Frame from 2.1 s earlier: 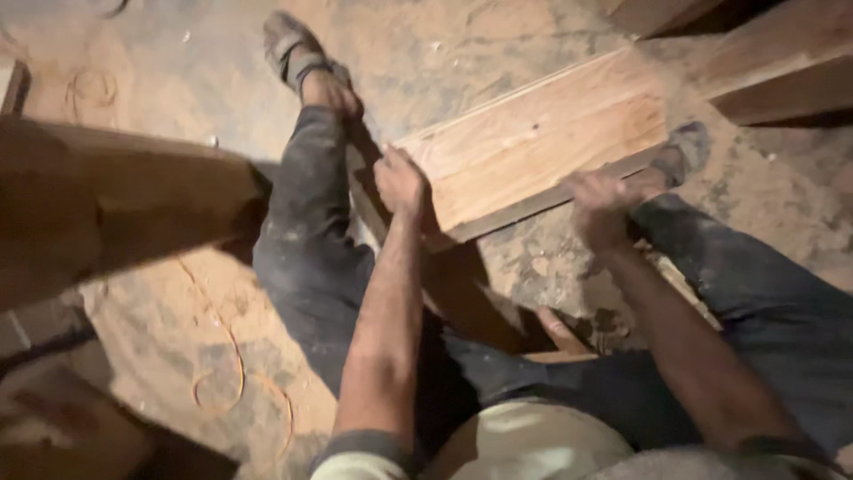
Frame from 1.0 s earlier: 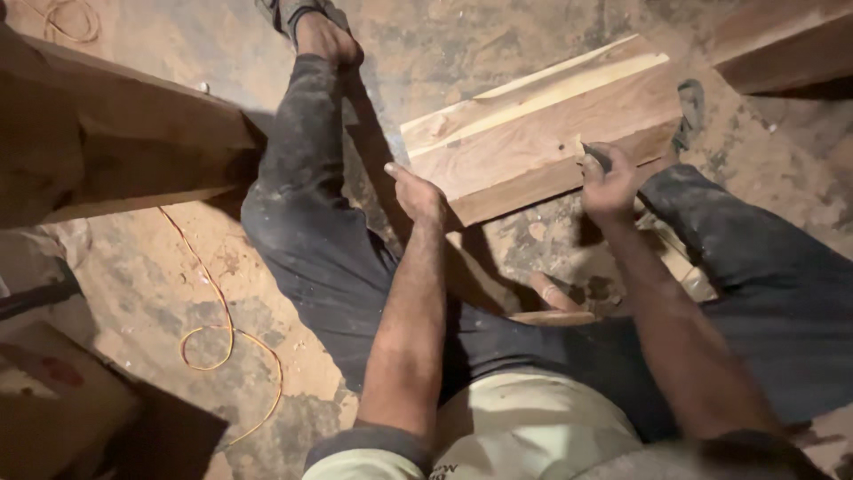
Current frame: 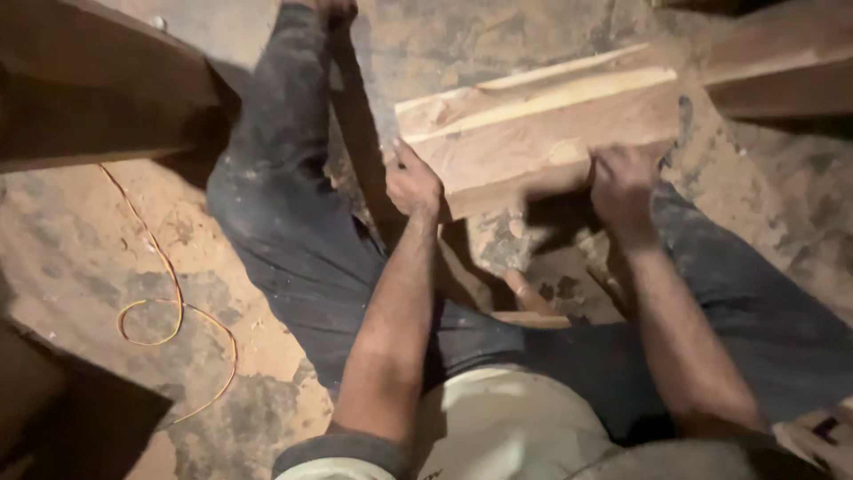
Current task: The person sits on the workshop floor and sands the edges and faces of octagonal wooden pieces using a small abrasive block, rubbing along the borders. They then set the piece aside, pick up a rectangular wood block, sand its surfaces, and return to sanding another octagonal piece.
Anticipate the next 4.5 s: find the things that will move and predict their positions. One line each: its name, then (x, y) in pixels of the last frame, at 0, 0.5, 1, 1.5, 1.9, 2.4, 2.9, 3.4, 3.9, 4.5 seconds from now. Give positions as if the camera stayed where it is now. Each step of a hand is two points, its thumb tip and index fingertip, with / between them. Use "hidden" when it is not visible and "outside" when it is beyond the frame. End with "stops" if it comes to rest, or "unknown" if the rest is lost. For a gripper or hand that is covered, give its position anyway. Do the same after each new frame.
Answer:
octagonal wooden piece: (540, 131) (539, 134) (539, 130) (540, 126) (539, 132) (542, 131) (545, 137) (539, 133) (545, 123) (541, 162)
small dark hand scraper / abrasive block: (596, 168) (567, 177) (562, 156) (602, 153) (589, 165) (558, 175) (558, 170) (654, 146) (603, 129) (679, 187)
left hand: (395, 138)/(399, 155) (399, 135)/(402, 161) (396, 137)/(400, 154) (392, 122)/(401, 143) (395, 85)/(416, 96) (402, 99)/(400, 123) (400, 102)/(403, 129) (397, 76)/(419, 104) (412, 79)/(422, 71) (422, 156)/(401, 138)
right hand: (594, 164)/(589, 158) (572, 170)/(565, 166) (559, 148)/(552, 142) (581, 150)/(586, 137) (579, 157)/(582, 149) (559, 194)/(553, 166) (566, 174)/(559, 173) (648, 136)/(647, 131) (598, 133)/(593, 131) (677, 191)/(677, 181)

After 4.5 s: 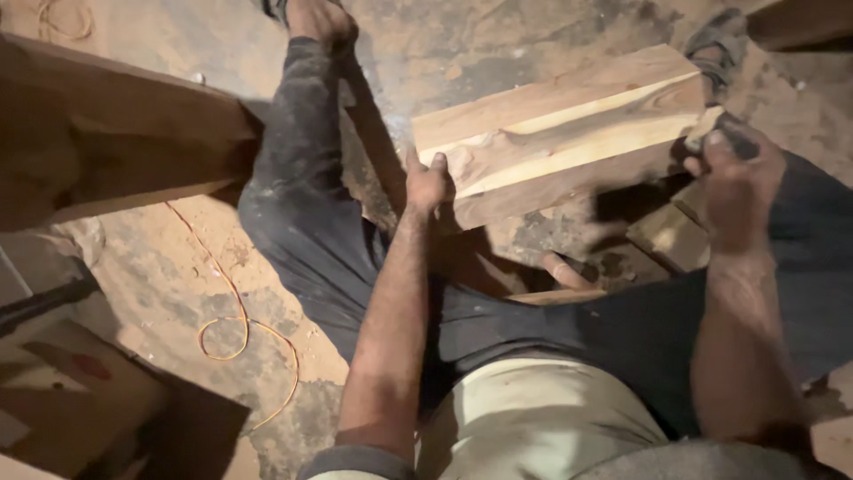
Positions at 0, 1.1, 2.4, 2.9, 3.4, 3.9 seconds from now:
octagonal wooden piece: (562, 136) (566, 143) (545, 146) (548, 106) (540, 95) (533, 98)
small dark hand scraper / abrasive block: (717, 131) (696, 144) (673, 106) (685, 101) (671, 105) (630, 133)
left hand: (440, 151)/(419, 139) (362, 123)/(375, 138) (408, 122)/(430, 129) (400, 109)/(385, 98) (391, 98)/(392, 97) (386, 97)/(378, 93)
right hand: (714, 136)/(714, 125) (695, 153)/(693, 143) (674, 91)/(671, 88) (678, 104)/(676, 102) (669, 102)/(672, 93) (627, 136)/(630, 126)

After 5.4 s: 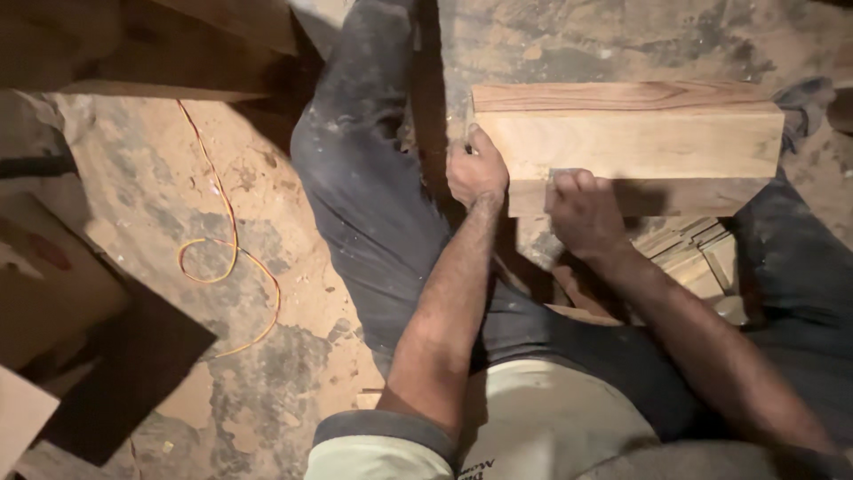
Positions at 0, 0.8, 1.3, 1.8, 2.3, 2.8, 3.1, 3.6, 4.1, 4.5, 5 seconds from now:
octagonal wooden piece: (624, 147) (623, 139) (614, 148) (607, 144) (606, 148) (604, 145) (604, 147) (605, 143) (605, 147) (602, 159) (606, 165)
small dark hand scraper / abrasive block: (562, 180) (557, 195) (536, 193) (773, 193) (725, 186) (709, 188) (706, 189) (699, 172) (719, 174) (770, 184) (750, 185)
left hand: (476, 127)/(468, 142) (479, 128)/(472, 142) (468, 128)/(464, 138) (461, 95)/(451, 109) (453, 114)/(442, 126) (447, 125)/(439, 136) (445, 130)/(433, 137) (459, 102)/(441, 113) (461, 101)/(440, 110) (450, 131)/(437, 132) (449, 116)/(453, 137)
right hand: (557, 200)/(552, 187) (560, 200)/(551, 183) (548, 207)/(533, 197) (764, 191)/(772, 179) (727, 180)/(734, 177) (719, 185)/(724, 175) (719, 186)/(726, 180) (694, 176)/(704, 154) (725, 173)/(737, 156) (772, 178)/(782, 186) (758, 179)/(768, 187)

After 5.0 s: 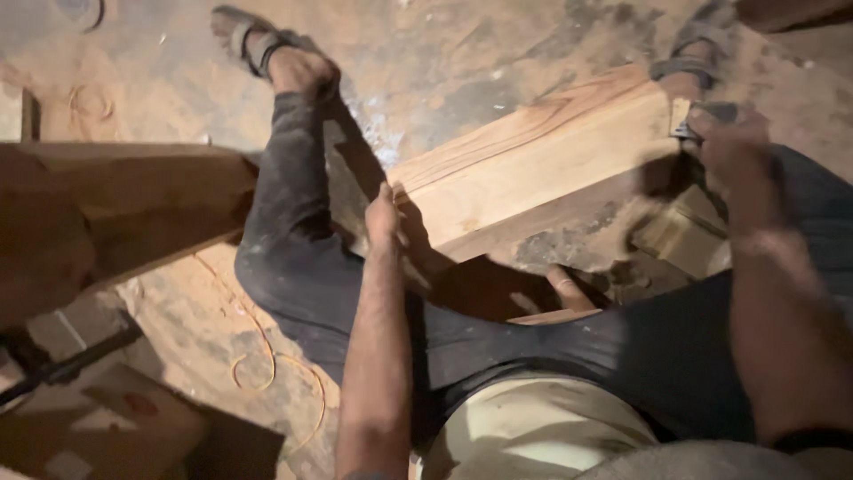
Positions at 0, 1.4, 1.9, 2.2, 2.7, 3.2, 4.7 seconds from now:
octagonal wooden piece: (536, 163) (521, 120) (482, 160) (511, 175) (508, 139) (508, 139) (538, 170)
small dark hand scraper / abrasive block: (696, 119) (675, 93) (652, 115) (637, 127) (614, 149) (592, 190) (532, 201)
left hand: (388, 178)/(405, 192) (388, 133)/(380, 130) (414, 117)/(401, 133) (408, 117)/(408, 132) (354, 110)/(363, 106) (326, 148)/(341, 162) (412, 230)/(427, 230)
right hand: (698, 111)/(716, 112) (665, 81)/(669, 72) unknown

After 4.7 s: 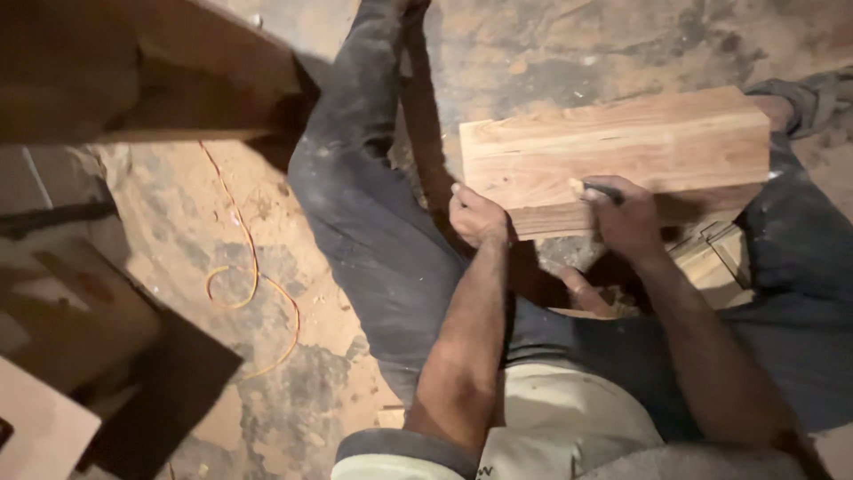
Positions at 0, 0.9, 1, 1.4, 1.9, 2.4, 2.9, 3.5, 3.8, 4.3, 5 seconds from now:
octagonal wooden piece: (616, 160) (619, 159) (618, 158) (615, 158) (600, 160) (595, 156) (599, 161) (590, 168) (599, 175) (606, 171) (601, 179)
small dark hand scraper / abrasive block: (593, 191) (528, 184) (532, 182) (521, 200) (744, 199) (728, 156) (731, 152) (771, 184) (763, 167) (767, 151) (791, 140)
left hand: (456, 184)/(466, 189) (475, 177)/(476, 180) (473, 179)/(476, 183) (465, 180)/(469, 187) (451, 177)/(459, 187) (438, 176)/(447, 184) (445, 178)/(453, 185) (446, 182)/(454, 192) (443, 148)/(439, 159) (457, 150)/(449, 167) (456, 120)/(485, 131)
right hand: (591, 192)/(587, 180) (540, 193)/(521, 182) (541, 193)/(522, 181) (529, 210)/(515, 199) (737, 197)/(744, 189) (728, 160)/(728, 148) (719, 159)/(718, 146) (777, 179)/(775, 174) (761, 168)/(764, 157) (763, 177)/(750, 157) (788, 136)/(775, 130)

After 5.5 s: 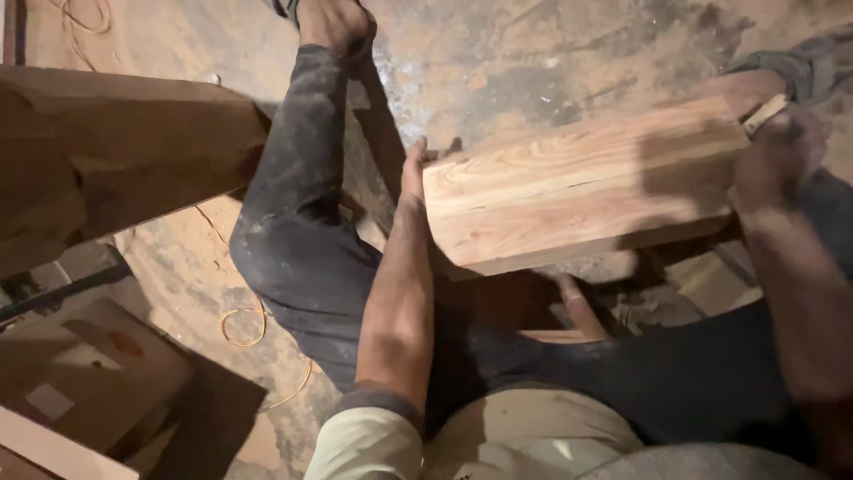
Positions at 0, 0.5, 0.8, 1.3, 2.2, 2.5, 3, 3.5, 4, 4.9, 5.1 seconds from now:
octagonal wooden piece: (581, 184) (571, 131) (569, 130) (574, 128) (573, 134) (573, 136) (575, 129) (576, 134) (579, 140) (580, 138) (581, 133)
small dark hand scraper / abrasive block: (769, 117) (777, 91) (618, 177) (573, 192) (599, 186) (623, 171) (582, 187) (606, 136) (614, 130) (584, 133) (603, 125)
left hand: (423, 123)/(461, 138) (420, 126)/(394, 122) (430, 133)/(400, 130) (437, 127)/(408, 131) (440, 128)/(417, 135) (441, 127)/(414, 134) (403, 140)/(417, 150) (411, 153)/(433, 173) (417, 160)/(436, 177) (417, 153)/(436, 165) (415, 148)/(441, 148)
right hand: (788, 112)/(792, 98) (766, 94)/(778, 79) (615, 177)/(617, 166) (569, 206)/(565, 189) (608, 196)/(604, 163) (620, 172)/(617, 155) (582, 189)/(578, 170) (607, 138)/(602, 122) (621, 132)/(612, 124) (590, 140)/(578, 129) (592, 130)/(585, 116)

